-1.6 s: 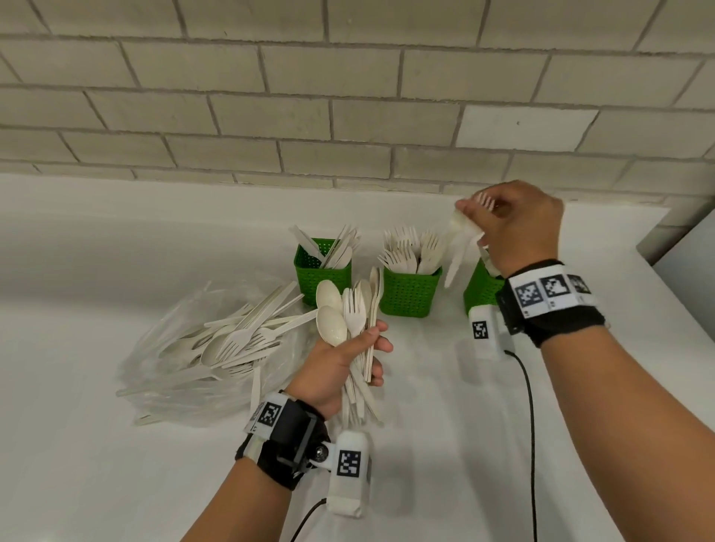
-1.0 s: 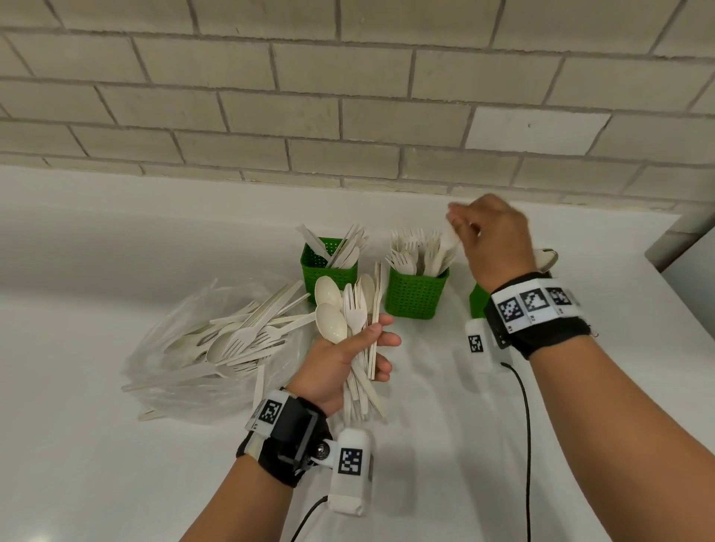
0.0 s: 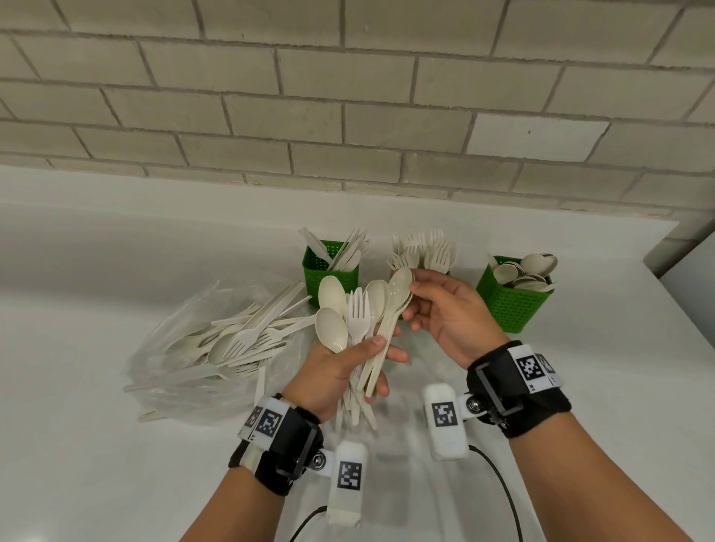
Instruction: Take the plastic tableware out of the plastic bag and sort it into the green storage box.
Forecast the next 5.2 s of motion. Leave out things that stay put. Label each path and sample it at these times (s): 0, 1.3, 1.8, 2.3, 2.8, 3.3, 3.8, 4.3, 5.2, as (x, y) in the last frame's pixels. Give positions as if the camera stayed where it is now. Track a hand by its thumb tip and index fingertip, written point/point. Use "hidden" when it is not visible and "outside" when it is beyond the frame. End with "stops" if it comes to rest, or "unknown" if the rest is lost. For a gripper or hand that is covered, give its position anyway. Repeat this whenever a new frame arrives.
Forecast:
bunch of white plastic cutlery: (356, 339) (359, 332) (378, 336) (373, 342) (373, 332) (354, 333) (363, 330) (375, 329) (325, 299)
cream plastic spoon: (389, 318) (533, 259) hidden hidden hidden hidden hidden hidden hidden
cream plastic spoon: (375, 306) (369, 293) (399, 311) (403, 314) (409, 318) (516, 233) (530, 257) hidden hidden
white plastic fork: (359, 321) (358, 307) (383, 313) (385, 320) (388, 309) (361, 310) (370, 303) (387, 307) (403, 343)
left hand: (386, 334)/(394, 329) (384, 314)/(399, 302) (407, 328)/(429, 322) (405, 337)/(421, 333) (405, 325)/(422, 323) (382, 321)/(400, 314) (391, 315)/(410, 309) (409, 321)/(423, 309) (349, 272)/(361, 259)
right hand: (409, 287)/(397, 277) (547, 252)/(537, 238) (404, 279)/(393, 291) (431, 271)/(414, 273) (419, 271)/(413, 269) (560, 201)/(552, 186) (551, 243)/(535, 232) (381, 295)/(391, 290) (366, 376)/(372, 369)

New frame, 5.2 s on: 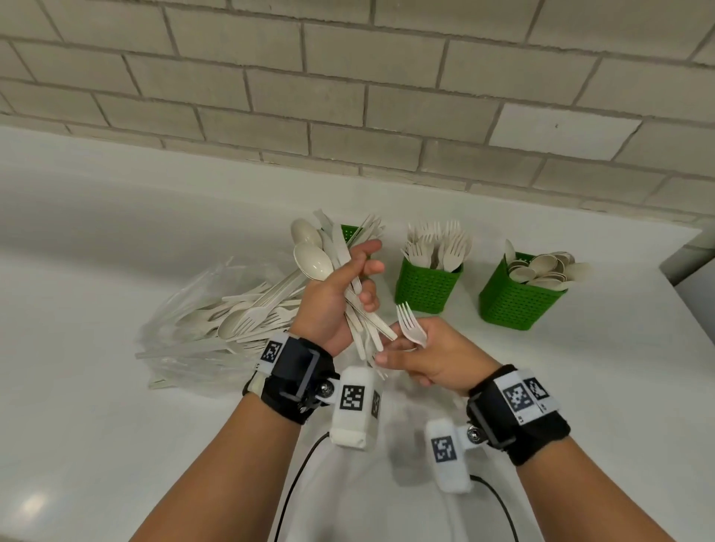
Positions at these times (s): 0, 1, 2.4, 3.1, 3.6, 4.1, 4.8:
bunch of white plastic cutlery: (338, 282) (365, 309) (366, 312) (368, 316) (359, 313) (352, 310) (345, 318)
white plastic fork: (413, 331) (453, 281) (487, 224) hidden hidden hidden hidden
cream plastic fork: hidden (414, 277) (475, 235) hidden hidden hidden hidden
white plastic knife: hidden (377, 316) (384, 323) (407, 312) (447, 260) (447, 298) (406, 272)
white plastic knife: hidden hidden hidden (379, 308) (389, 299) (391, 285) (392, 263)
left hand: (364, 256)/(377, 244) (391, 297)/(402, 293) (397, 301)/(413, 296) (411, 308)/(430, 310) (393, 299)/(413, 301) (381, 293)/(404, 299) (372, 297)/(393, 314)
right hand: (375, 361)/(380, 354) (452, 261)/(455, 279) (503, 215)/(495, 208) (419, 250)/(416, 265) (409, 257)/(413, 277) (433, 243)/(417, 246) (420, 212)/(417, 225)

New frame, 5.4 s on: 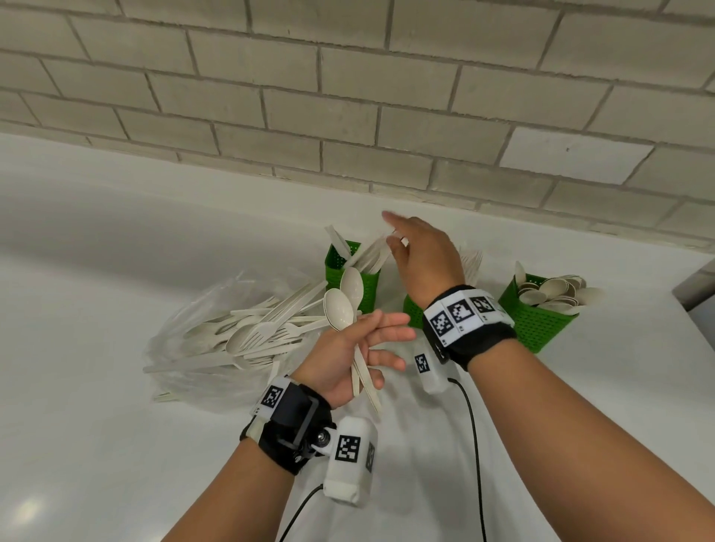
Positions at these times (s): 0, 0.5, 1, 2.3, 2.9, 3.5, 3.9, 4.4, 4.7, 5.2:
bunch of white plastic cutlery: (352, 333) (365, 336) (373, 338) (384, 335) (417, 326) (430, 328) (425, 344) (431, 321) (438, 321) (492, 280)
left hand: (382, 312)/(409, 321) (388, 312)/(412, 324) (384, 296)/(404, 312) (387, 286)/(422, 312) (420, 345)/(399, 348) (437, 349)/(407, 350) (443, 363)/(419, 354) (432, 337)/(427, 327) (434, 342)/(434, 331) (496, 292)/(491, 285)
right hand: (391, 234)/(382, 211) (408, 260)/(403, 265) (395, 304)/(387, 289) (387, 301)/(379, 300) (433, 314)/(419, 306) (439, 319)/(434, 313) (430, 331)/(427, 324) (425, 330)/(440, 317) (432, 324)/(430, 308) (493, 276)/(485, 260)

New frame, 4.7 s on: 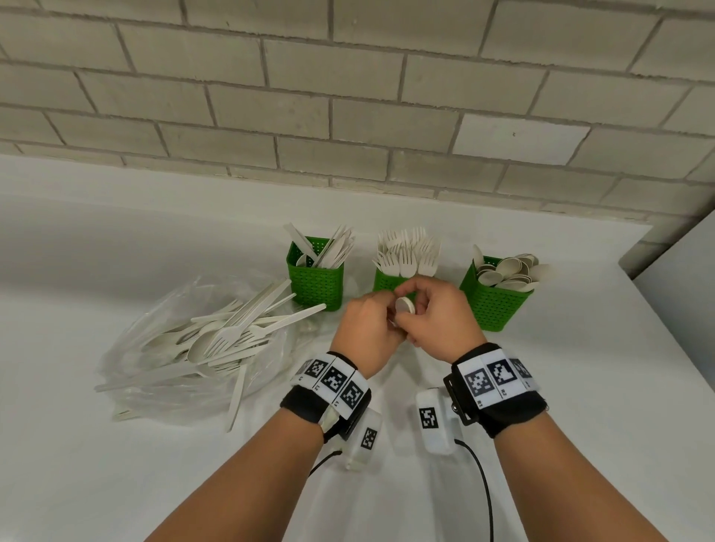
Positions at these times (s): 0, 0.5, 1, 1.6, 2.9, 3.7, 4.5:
bunch of white plastic cutlery: (402, 310) (448, 265) (509, 240) hidden hidden hidden hidden
bunch of white plastic cutlery: hidden hidden hidden hidden (221, 286) (211, 321) (330, 302)
left hand: (400, 331)/(399, 320) (453, 275)/(448, 269) (509, 244)/(501, 244) (253, 290)/(245, 283) (182, 332)/(152, 258) (223, 316)/(224, 311) (361, 298)/(371, 296)
right hand: (396, 313)/(393, 297) (448, 261)/(439, 245) (529, 240)/(510, 208) (321, 297)/(309, 269) (205, 285)/(204, 288) (215, 361)/(216, 346) (350, 335)/(354, 366)

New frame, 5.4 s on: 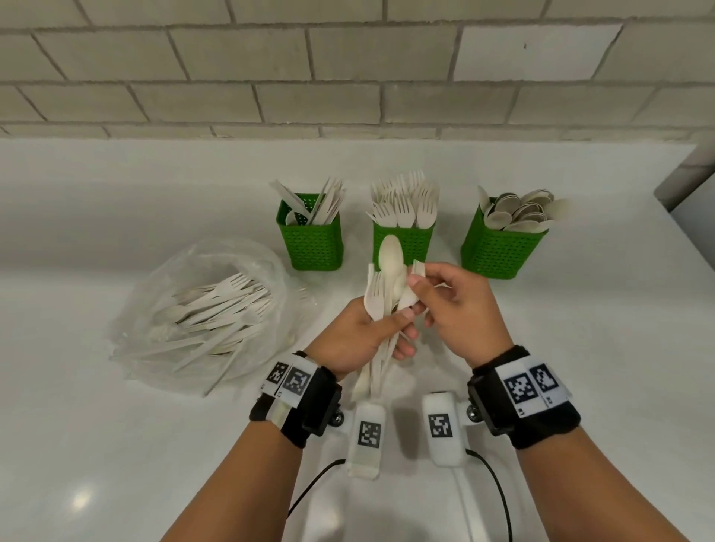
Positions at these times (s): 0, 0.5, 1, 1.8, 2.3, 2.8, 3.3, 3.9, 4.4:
bunch of white plastic cutlery: (382, 315) (372, 320) (363, 309) (346, 301) (350, 292) (348, 297) (355, 302) (359, 295) (343, 303)
white plastic fork: (404, 304) (407, 301) (418, 294) (424, 243) (415, 206) hidden hidden hidden hidden
cream plastic fork: hidden hidden (389, 289) (425, 250) (409, 209) hidden hidden hidden hidden
pair of cream plastic spoons: (391, 268) (381, 282) (366, 273) (349, 267) (355, 259) (386, 262) (375, 247) (376, 257) (382, 250)
cream plastic spoon: (362, 380) (359, 382) (354, 377) (346, 369) (348, 369) (343, 371) hidden hidden hidden
left hand: (408, 311)/(416, 315) (396, 305)/(410, 304) (382, 303)/(391, 301) (365, 289)/(376, 284) (371, 285)/(384, 279) (376, 285)/(390, 286) (375, 274)/(402, 300) (384, 290)/(379, 307) (371, 283)/(379, 287)
right hand: (412, 275)/(408, 275) (424, 273)/(427, 269) (442, 264)/(445, 258) (459, 219)/(463, 211) (427, 197)/(416, 188) (387, 237)/(392, 236) (371, 250)/(375, 239) (376, 222)/(366, 242) (395, 230)/(382, 224)

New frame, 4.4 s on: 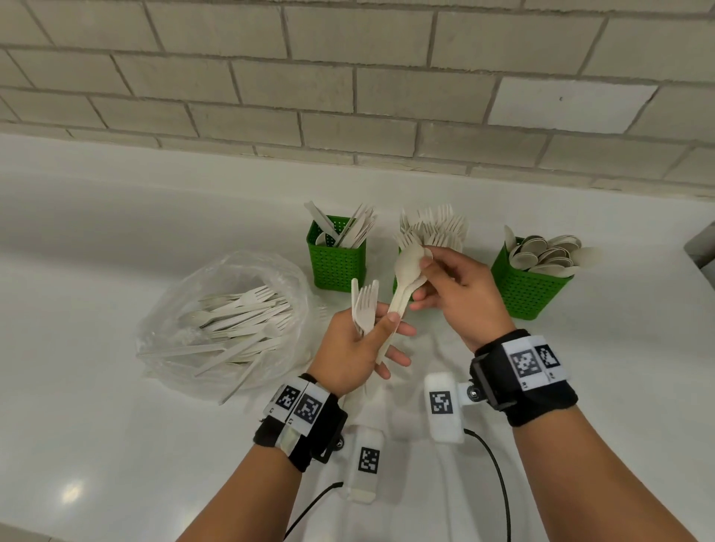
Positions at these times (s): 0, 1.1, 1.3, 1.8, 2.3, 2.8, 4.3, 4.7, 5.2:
bunch of white plastic cutlery: (364, 326) (374, 314) (374, 317) (362, 301) (316, 291) (315, 297) (345, 292) (346, 305) (368, 306)
pair of cream plastic spoons: (407, 279) (557, 231) (547, 241) hidden hidden hidden hidden hidden hidden
cream plastic spoon: hidden (377, 373) (379, 379) (379, 358) (398, 298) (424, 272) hidden hidden hidden
white plastic fork: hidden hidden hidden hidden (346, 284) (355, 281) (364, 299) (427, 261) (407, 322)
left hand: (394, 310)/(401, 315) (399, 289)/(413, 294) (401, 291)/(415, 296) (378, 265)/(393, 273) (321, 250)/(331, 250) (327, 261)/(339, 264) (359, 256)/(375, 256) (361, 267)/(380, 272) (388, 272)/(423, 314)
right hand: (422, 261)/(410, 254) (595, 211)/(575, 195) (569, 232)/(550, 225) (404, 317)/(406, 292) (419, 308)/(415, 285) (459, 258)/(461, 239) (383, 339)/(384, 329) (472, 242)/(469, 235) (401, 282)/(400, 252)

